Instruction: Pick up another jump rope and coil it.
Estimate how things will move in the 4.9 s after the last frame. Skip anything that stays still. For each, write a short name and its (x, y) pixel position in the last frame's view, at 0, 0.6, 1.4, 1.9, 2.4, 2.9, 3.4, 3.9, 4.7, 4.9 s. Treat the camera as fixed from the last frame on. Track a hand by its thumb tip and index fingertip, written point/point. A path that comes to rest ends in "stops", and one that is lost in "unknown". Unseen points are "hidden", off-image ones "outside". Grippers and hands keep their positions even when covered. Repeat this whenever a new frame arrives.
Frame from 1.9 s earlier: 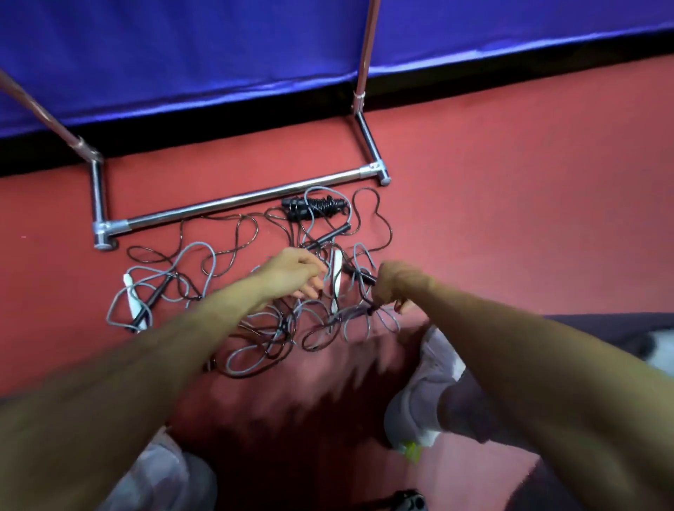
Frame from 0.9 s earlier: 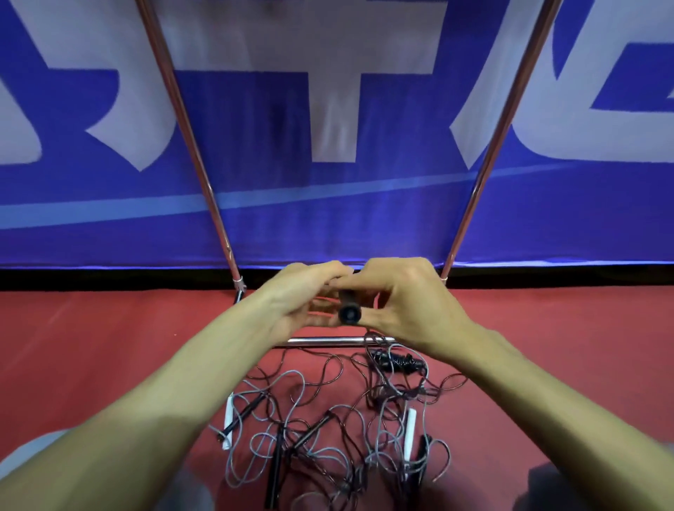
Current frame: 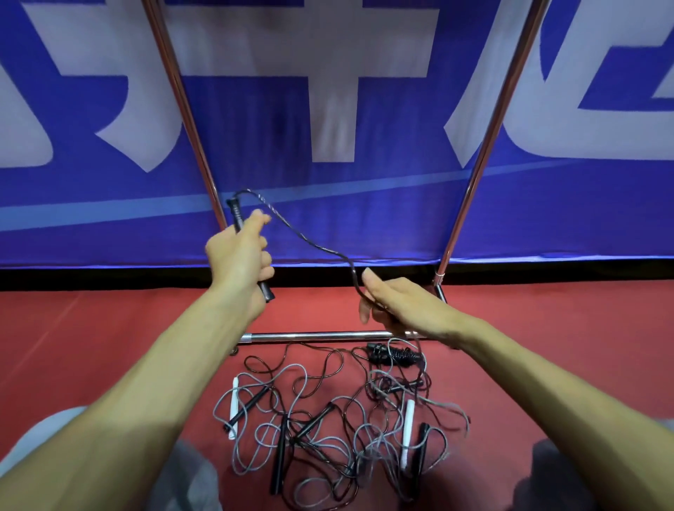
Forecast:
black jump rope: (300, 236) (379, 287) (321, 255) (305, 254) (377, 277) (319, 252) (312, 263) (372, 276) (310, 254) (312, 257)
left hand: (264, 213)/(269, 222) (401, 309)/(402, 291) (347, 230)/(344, 238) (321, 232)/(333, 235) (388, 290)/(400, 293) (342, 225)/(351, 230) (313, 214)/(335, 236) (387, 286)/(399, 285) (326, 214)/(334, 218) (330, 236)/(342, 238)
right hand: (357, 271)/(364, 323) (435, 190)/(424, 198) (386, 250)/(376, 281) (391, 275)/(381, 277) (432, 220)/(416, 213) (381, 338)/(367, 326) (392, 272)/(385, 281) (434, 228)/(423, 233) (363, 320)/(355, 326) (385, 276)/(372, 276)

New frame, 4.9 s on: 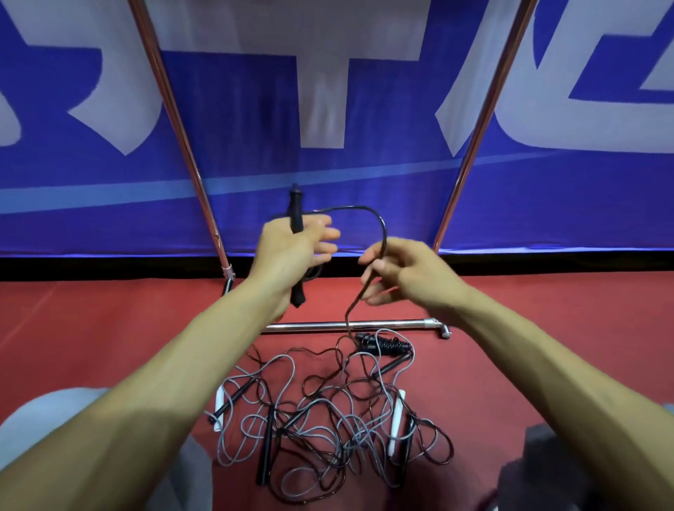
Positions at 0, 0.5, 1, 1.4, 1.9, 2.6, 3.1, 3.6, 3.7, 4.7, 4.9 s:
black jump rope: (299, 242) (359, 261) (325, 241) (313, 243) (353, 260) (318, 242) (315, 244) (350, 262) (351, 261) (356, 262) (347, 254)
left hand: (319, 221)/(331, 223) (368, 280)/(379, 287) (358, 221)/(365, 232) (339, 194)/(350, 200) (379, 259)/(388, 269) (345, 219)/(351, 229) (341, 212)/(352, 221) (373, 265)/(379, 269) (371, 262)/(372, 270) (383, 267)/(386, 272) (370, 258)/(377, 266)
right hand: (375, 263)/(362, 262) (416, 206)/(401, 210) (368, 312)/(359, 306) (356, 314)/(352, 320) (417, 201)/(410, 213) (368, 296)/(353, 296) (347, 283)/(355, 293) (385, 233)/(388, 248) (384, 235)/(384, 248) (428, 197)/(417, 209) (420, 215)/(396, 217)

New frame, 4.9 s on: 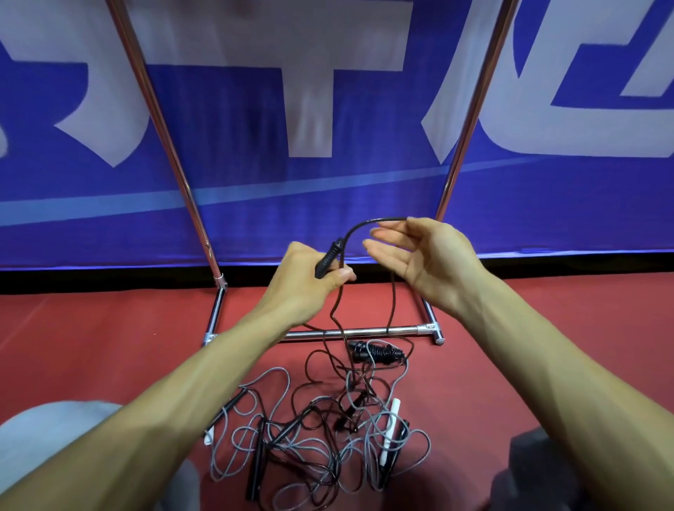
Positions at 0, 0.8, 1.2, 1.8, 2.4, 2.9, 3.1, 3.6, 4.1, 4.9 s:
black jump rope: (329, 263) (286, 262) (342, 285) (297, 265) (286, 268) (330, 277) (309, 274) (288, 264) (355, 300) (301, 279)
left hand: (352, 268)/(359, 275) (294, 196)/(301, 221) (366, 278)/(378, 295) (324, 223)/(336, 242) (311, 234)/(328, 245) (347, 277)/(358, 289) (335, 242)/(346, 253) (289, 198)/(318, 217) (379, 303)/(387, 309) (305, 215)/(318, 222)
right hand: (401, 224)/(377, 227) (353, 262)/(344, 268) (387, 228)/(382, 229) (355, 302)/(336, 297) (355, 268)/(340, 272) (406, 213)/(389, 220) (387, 260)/(365, 256) (340, 313)/(344, 322) (399, 210)/(388, 220) (349, 286)/(345, 284)

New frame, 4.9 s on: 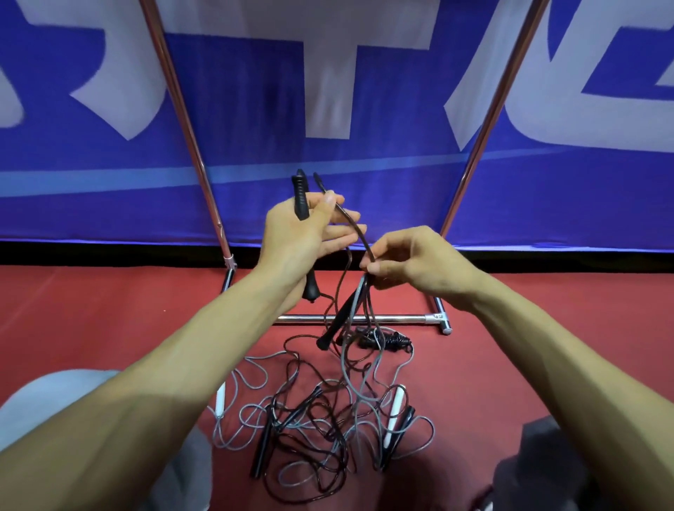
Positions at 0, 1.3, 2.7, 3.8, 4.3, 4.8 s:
black jump rope: (321, 258) (365, 267) (372, 257) (289, 194) (305, 206) (369, 274)
left hand: (329, 193)/(342, 201) (391, 249)/(395, 264) (372, 283)/(354, 279) (331, 214)/(292, 210) (323, 201)/(321, 214) unknown
right hand: (369, 268)/(365, 266) (411, 216)/(406, 218) (397, 224)/(419, 255) (338, 294)/(359, 307) (365, 261)/(372, 278) (367, 292)/(382, 273)

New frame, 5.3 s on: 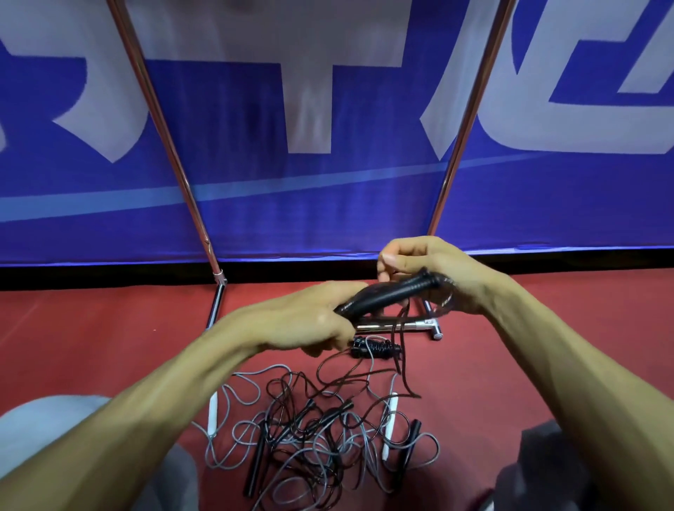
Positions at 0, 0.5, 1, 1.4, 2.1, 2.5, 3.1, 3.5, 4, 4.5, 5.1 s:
black jump rope: (381, 297) (324, 239) (374, 312) (418, 353) (365, 292) (338, 274) (374, 352) (393, 366) (353, 282) (345, 294) (391, 351)
left hand: (346, 341)/(376, 321) (315, 206)/(309, 254) (374, 291)/(335, 319) (398, 371)/(392, 360) (354, 310)/(372, 272) (322, 262)/(311, 274) (402, 351)/(350, 376) (376, 391)/(363, 387) (331, 284)/(348, 266) (340, 279)/(329, 296) (382, 295)/(367, 357)
right hand: (379, 262)/(383, 276) (329, 309)/(343, 354) (364, 302)/(378, 288) (387, 318)/(420, 319) (366, 329)/(374, 318) (344, 344)/(362, 344) (367, 327)/(371, 309) (369, 345)/(387, 335) (348, 335)/(355, 338) (349, 356)/(369, 345) (388, 335)/(401, 315)

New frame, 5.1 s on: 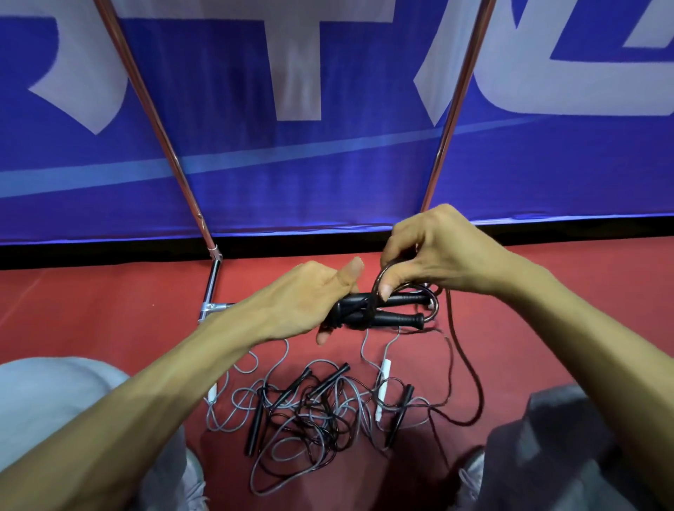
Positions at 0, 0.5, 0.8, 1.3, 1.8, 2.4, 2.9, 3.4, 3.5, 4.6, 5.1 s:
black jump rope: (374, 310) (378, 278) (351, 249) (332, 255) (342, 280) (372, 301) (338, 232) (333, 255) (336, 269) (350, 244) (325, 243)
left hand: (363, 253)/(353, 319) (380, 298)/(350, 308) (336, 254)/(337, 233) (328, 265)/(326, 243) (335, 300)/(339, 273) (380, 327)/(343, 299) (337, 243)/(349, 202) (330, 274)/(330, 246) (331, 290)/(339, 256) (348, 250)/(343, 262) (325, 251)/(315, 240)
right hand: (370, 293)/(384, 275) (363, 274)/(382, 287) (352, 257)/(350, 295) (349, 298)/(368, 300) (357, 290)/(358, 288) (360, 274)/(381, 296) (344, 246)/(345, 317) (353, 280)/(354, 274) (352, 280)/(353, 272) (357, 248)/(354, 294) (335, 282)/(373, 314)

